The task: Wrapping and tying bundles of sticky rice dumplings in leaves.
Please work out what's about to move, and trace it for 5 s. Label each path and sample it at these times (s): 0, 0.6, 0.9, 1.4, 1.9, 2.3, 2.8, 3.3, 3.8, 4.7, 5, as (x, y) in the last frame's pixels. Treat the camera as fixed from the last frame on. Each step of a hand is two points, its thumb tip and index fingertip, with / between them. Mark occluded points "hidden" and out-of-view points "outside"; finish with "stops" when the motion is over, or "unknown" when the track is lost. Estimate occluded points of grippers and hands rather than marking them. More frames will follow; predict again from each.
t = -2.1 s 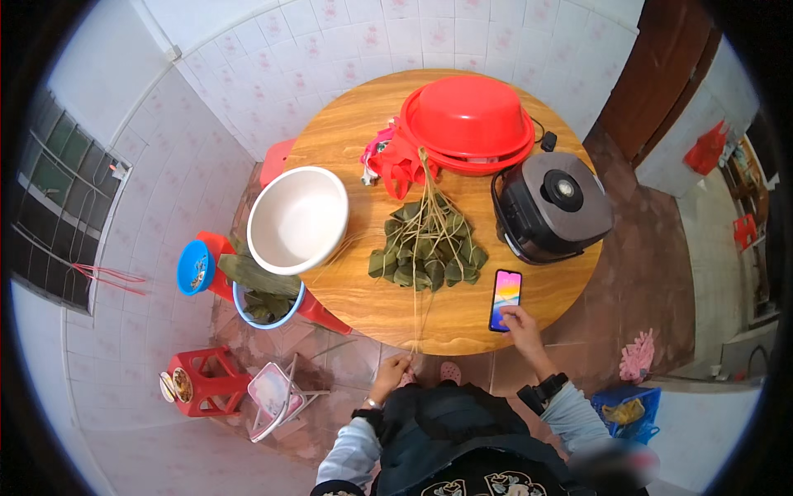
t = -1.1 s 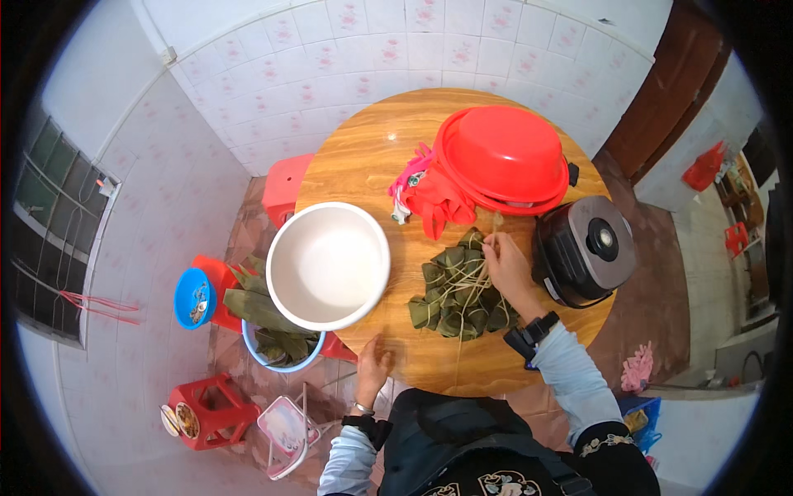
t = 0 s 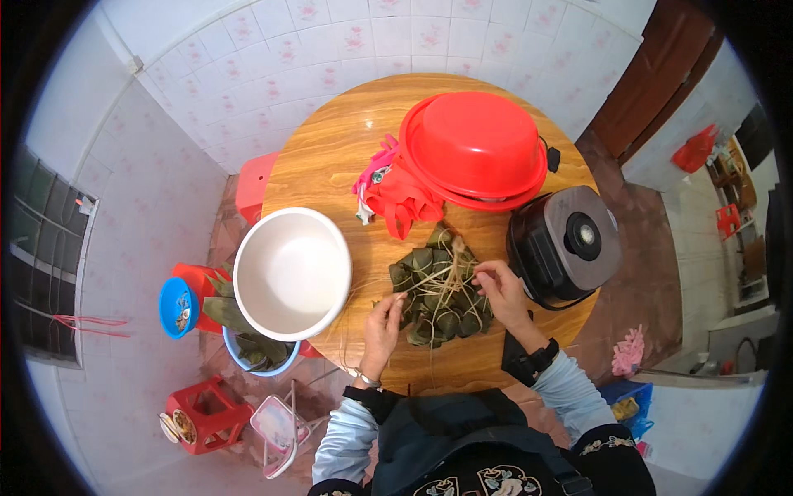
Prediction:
left hand: (401, 305)/(405, 298) (436, 290)/(433, 282) (427, 285)/(430, 288) (427, 288)/(427, 285) (423, 288)/(425, 287) (419, 287)/(420, 286) (439, 311)/(441, 301) (440, 304)/(443, 292) (441, 284)/(437, 277) (425, 279)/(421, 279) (425, 280)/(421, 279)
right hand: (479, 276)/(475, 269) (456, 290)/(453, 285) (467, 287)/(464, 284) (445, 291)/(448, 285) (447, 285)/(450, 283) (453, 283)/(455, 281) (464, 285)/(464, 279) (455, 296)/(455, 292) (455, 278)/(453, 273) (448, 281)/(454, 278) (456, 278)/(459, 277)

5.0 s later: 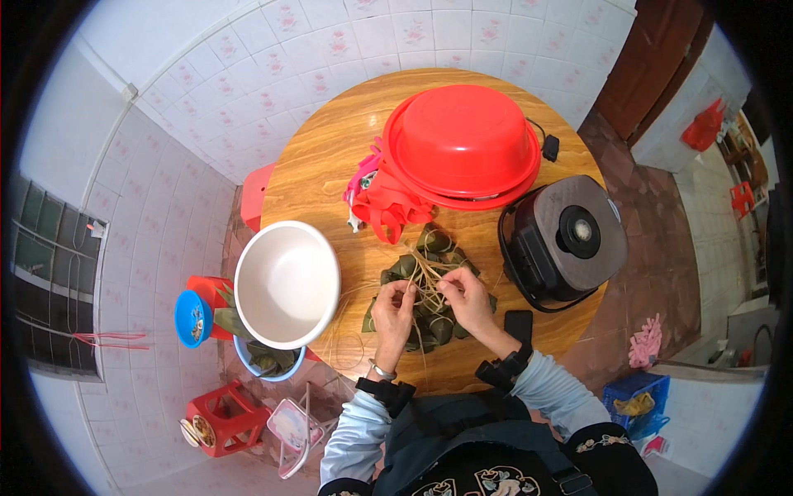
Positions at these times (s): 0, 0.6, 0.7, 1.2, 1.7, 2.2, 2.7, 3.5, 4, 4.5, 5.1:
bunch of leaf-wrapped rice dumplings tied with straw: (428, 284) (429, 285) (431, 286) (430, 292) (434, 295) (433, 293) (431, 290) (436, 288) (437, 289) (443, 288) (464, 298)
left hand: (411, 287)/(408, 286) (417, 298)/(417, 295) (415, 303)/(416, 304) (386, 324)/(394, 326) (406, 325)/(413, 326) (447, 323)/(456, 318) (449, 304)/(451, 296) (448, 290)/(445, 281) (451, 293)/(450, 285) (441, 303)/(437, 305) (438, 288)/(430, 271)
right hand: (441, 284)/(445, 282) (425, 315)/(424, 314) (425, 322)/(422, 320) (449, 312)/(441, 316) (486, 289)/(479, 289) (478, 275)/(478, 268) (457, 277)/(459, 271) (459, 296)/(454, 298) (475, 298)/(475, 301) (455, 311)/(455, 308) (561, 265)/(560, 262)

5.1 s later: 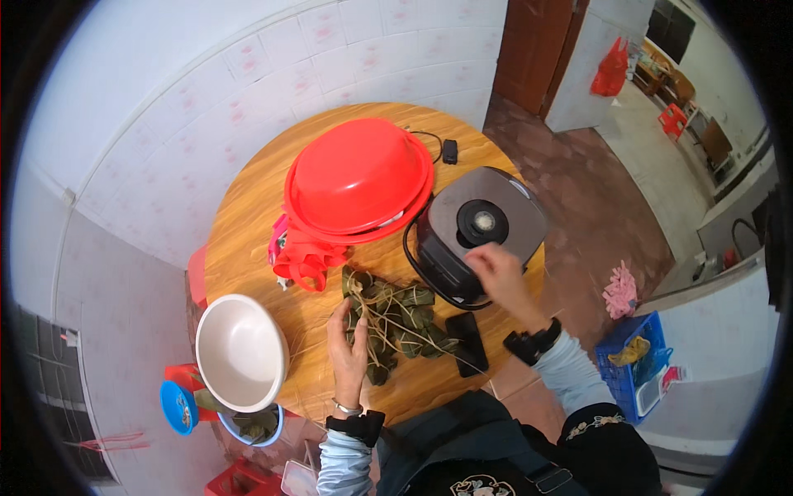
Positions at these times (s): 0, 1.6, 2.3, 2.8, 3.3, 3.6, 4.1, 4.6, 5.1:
bunch of leaf-wrapped rice dumplings tied with straw: (389, 321) (509, 462) (583, 380) (628, 371) (626, 336) (623, 291) (629, 253) (621, 257) (612, 167)
grey pressure cooker lid: (486, 223) (486, 223) (486, 223) (486, 223) (486, 223) (486, 223) (490, 227) (501, 211) (495, 200)
left hand: (361, 320)/(351, 306) outside outside/(607, 491) (657, 460)/(652, 449) (686, 423)/(677, 417) (709, 363)/(701, 354) (718, 302)/(707, 301) (707, 301)/(698, 300) (692, 208)/(678, 202)
right hand: (473, 261)/(472, 258) (510, 193)/(514, 184) (504, 204)/(486, 182) (504, 202)/(476, 182) (509, 205)/(483, 193) (508, 197)/(484, 193) (509, 196)/(478, 187) (508, 185)/(485, 172) (462, 158)/(441, 143)

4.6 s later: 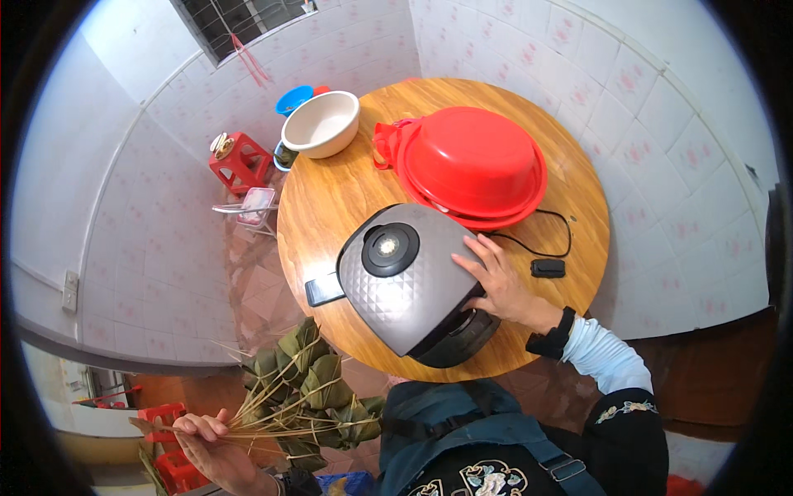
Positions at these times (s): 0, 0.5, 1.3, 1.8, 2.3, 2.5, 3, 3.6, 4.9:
bunch of leaf-wrapped rice dumplings tied with straw: (305, 394) (355, 363) (437, 268) (405, 339) (255, 422) (231, 403) (230, 291) (281, 201) (293, 192)
grey pressure cooker lid: (406, 274) (343, 205) (351, 213) (357, 216) (405, 271) (406, 276) (428, 276) (404, 268) (404, 268)
left hand: (179, 431)/(189, 424) (177, 365)/(205, 372) (355, 219)/(375, 219) (162, 339)/(185, 336) (133, 413)/(149, 409) (144, 381)/(159, 376) (196, 248)/(210, 247) (273, 174)/(283, 176) (280, 170)/(289, 164)
right hand: (470, 307)/(457, 255) (381, 165)/(380, 136) (400, 180)/(397, 151) (402, 180)/(399, 152) (466, 247)/(471, 240) (458, 279)/(461, 269) (458, 294)/(462, 276) (378, 249)/(378, 241) (443, 295)/(465, 294)

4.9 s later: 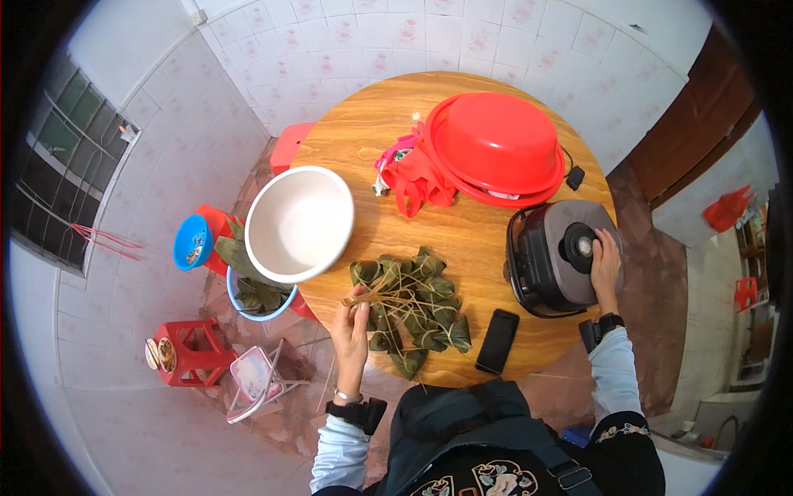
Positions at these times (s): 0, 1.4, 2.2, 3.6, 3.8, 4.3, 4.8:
bunch of leaf-wrapped rice dumplings tied with straw: (411, 308) (397, 322) (381, 306) (399, 295) stops
left hand: (363, 305)/(358, 289) (325, 342)/(324, 336) (374, 331)/(375, 325) (386, 290)/(389, 288) (389, 292)/(393, 291) (386, 290)/(389, 286) (382, 297)/(386, 296)
right hand: (597, 243)/(599, 231) (402, 289)/(403, 289) (407, 263)/(405, 265) (420, 293)/(418, 290) (426, 291)/(423, 287) (433, 279)/(429, 277) (416, 295)/(415, 294)

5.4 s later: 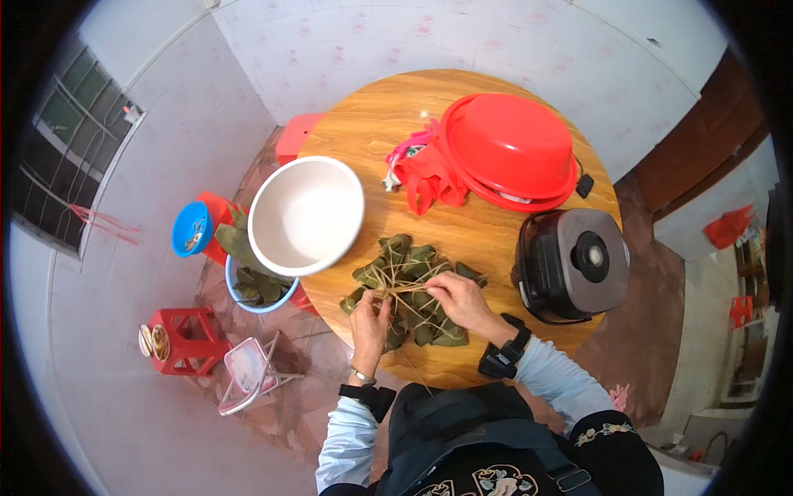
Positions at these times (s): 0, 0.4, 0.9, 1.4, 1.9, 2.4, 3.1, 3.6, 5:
bunch of leaf-wrapped rice dumplings tied with straw: (410, 295) (408, 296) (406, 300) (402, 299) (411, 279) (413, 276) (409, 276) (410, 280) (420, 275)
left hand: (387, 300)/(383, 300) (395, 302)/(394, 298) (392, 296)/(385, 295) (395, 304)/(387, 305) (376, 309)/(372, 306) (359, 300)/(361, 298) (449, 388)/(462, 389) (398, 300)/(398, 292) (405, 311)/(403, 310)
right hand: (432, 290)/(432, 288) (428, 298)/(429, 295) (398, 281)/(397, 268) (414, 240)/(409, 245) (439, 220)/(434, 223) (428, 223)/(425, 226) (434, 289)/(423, 295) (444, 276)/(429, 284) (436, 349)/(429, 347)

